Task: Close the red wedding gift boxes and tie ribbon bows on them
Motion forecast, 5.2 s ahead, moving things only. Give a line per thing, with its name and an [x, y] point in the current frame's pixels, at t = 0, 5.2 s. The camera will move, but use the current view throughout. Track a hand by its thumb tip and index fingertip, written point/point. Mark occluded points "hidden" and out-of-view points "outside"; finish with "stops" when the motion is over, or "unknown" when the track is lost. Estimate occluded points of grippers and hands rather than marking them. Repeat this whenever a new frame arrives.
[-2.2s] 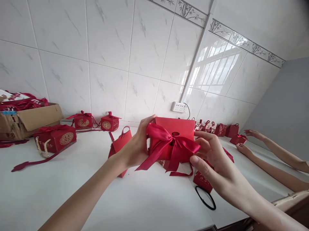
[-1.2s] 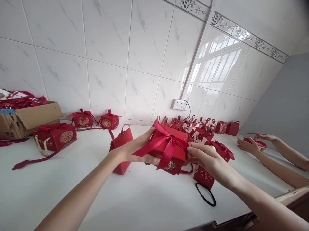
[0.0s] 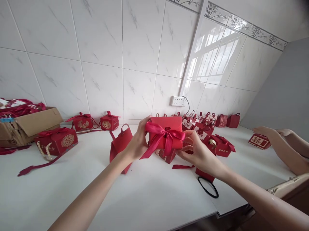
left hand: [162, 147]/[154, 117] [108, 142]/[109, 140]
right hand: [176, 150]/[180, 137] [130, 182]/[127, 187]

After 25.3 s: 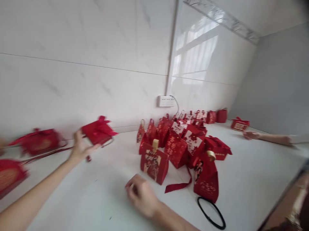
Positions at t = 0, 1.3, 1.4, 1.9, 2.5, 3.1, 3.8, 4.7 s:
red hexagonal gift box with ribbon and gold emblem: hidden [104, 200] [107, 205] [108, 211] [102, 225] [110, 214] [104, 223] outside
right hand: [128, 191]/[125, 191] [123, 184]/[127, 170] [125, 182]/[129, 176] [139, 173]/[140, 178] [159, 162]/[155, 175] [138, 177]/[139, 170] [131, 182]/[133, 191] [133, 209]/[148, 208]

